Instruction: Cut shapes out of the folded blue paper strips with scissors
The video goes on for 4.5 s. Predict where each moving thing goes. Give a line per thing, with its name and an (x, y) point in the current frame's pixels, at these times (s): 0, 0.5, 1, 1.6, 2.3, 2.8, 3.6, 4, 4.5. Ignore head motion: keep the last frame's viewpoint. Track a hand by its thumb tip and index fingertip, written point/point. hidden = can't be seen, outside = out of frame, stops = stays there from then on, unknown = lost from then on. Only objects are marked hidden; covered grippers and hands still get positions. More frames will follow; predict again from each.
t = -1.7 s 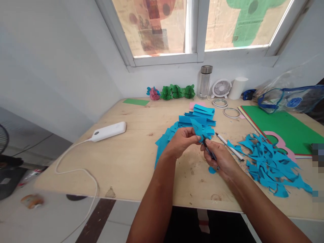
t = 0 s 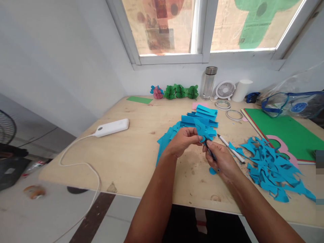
left hand: (207, 139)/(201, 140) (211, 135)/(204, 137) (209, 135)/(203, 137) (205, 138)/(202, 139) (204, 136)/(202, 138) (202, 138)/(202, 141) (205, 137)/(205, 140) (206, 136)/(205, 137) (205, 135)/(208, 132)
right hand: (207, 141)/(205, 151) (210, 137)/(207, 147) stops

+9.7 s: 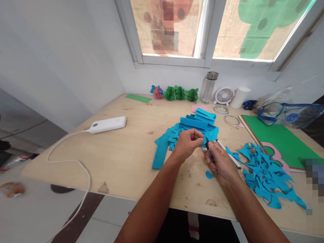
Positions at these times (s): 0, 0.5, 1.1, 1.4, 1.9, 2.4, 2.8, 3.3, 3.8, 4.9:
small black thread snip scissors: (210, 151) (209, 151) (209, 150) (209, 151) (209, 151) (210, 152) (209, 152) (209, 152) (209, 153) (201, 147)
folded blue paper piece: (211, 136) (210, 135) (210, 136) (210, 136) (211, 137) (211, 137) (212, 137) (211, 137) (210, 138) (204, 138)
right hand: (207, 142)/(207, 150) (207, 142)/(207, 150) (208, 142)/(208, 151) (207, 143)/(208, 152) (207, 143)/(207, 151) (206, 142)/(207, 152) (206, 143)/(208, 152) (206, 142)/(208, 152) (206, 142)/(208, 154) (201, 147)/(202, 157)

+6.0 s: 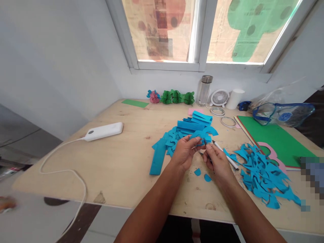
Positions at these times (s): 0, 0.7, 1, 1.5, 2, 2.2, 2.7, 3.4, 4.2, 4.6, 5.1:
small black thread snip scissors: (207, 148) (209, 149) (210, 149) (211, 149) (211, 148) (211, 149) (211, 149) (209, 149) (211, 152) (210, 152) (214, 150)
folded blue paper piece: (205, 135) (203, 134) (201, 136) (202, 137) (202, 137) (202, 137) (200, 137) stops
left hand: (202, 138)/(197, 139) (201, 138)/(197, 139) (198, 137)/(194, 138) (199, 138)/(195, 139) (200, 139)/(196, 140) (200, 139)/(196, 140) (198, 137)/(193, 138) (197, 136)/(192, 137) (204, 141)/(203, 132) (200, 138)/(199, 135) (198, 137)/(197, 134)
right hand: (206, 144)/(203, 150) (209, 143)/(204, 149) (209, 143)/(204, 148) (211, 142)/(206, 148) (211, 142)/(206, 148) (211, 142)/(206, 148) (209, 142)/(206, 149) (206, 144)/(204, 151) (209, 144)/(205, 150) (208, 145)/(203, 151) (213, 142)/(208, 147)

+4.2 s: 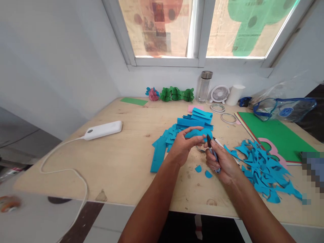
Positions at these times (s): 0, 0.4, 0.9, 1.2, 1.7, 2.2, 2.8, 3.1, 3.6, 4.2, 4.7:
small black thread snip scissors: (212, 148) (211, 149) (215, 147) (220, 144) (222, 143) (218, 143) (217, 143) (217, 143) (215, 143) (215, 143) (221, 142)
folded blue paper piece: (199, 134) (198, 135) (199, 135) (202, 139) (205, 137) (203, 136) (203, 137) (203, 137) (203, 138) (203, 138) (206, 136)
left hand: (205, 138)/(203, 129) (200, 135)/(200, 131) (198, 134)/(198, 131) (204, 141)/(205, 137) (209, 140)/(205, 144) (209, 143)/(201, 148) (206, 142)/(202, 146) (208, 142)/(202, 147) (207, 145)/(197, 150) (205, 143)/(199, 149) (204, 139)/(203, 142)
right hand: (210, 141)/(206, 147) (209, 142)/(204, 148) (214, 139)/(208, 144) (210, 142)/(212, 145) (212, 140)/(215, 150) (209, 141)/(210, 150) (209, 143)/(208, 150) (209, 142)/(208, 149) (208, 143)/(210, 154) (209, 143)/(209, 152) (213, 141)/(213, 151)

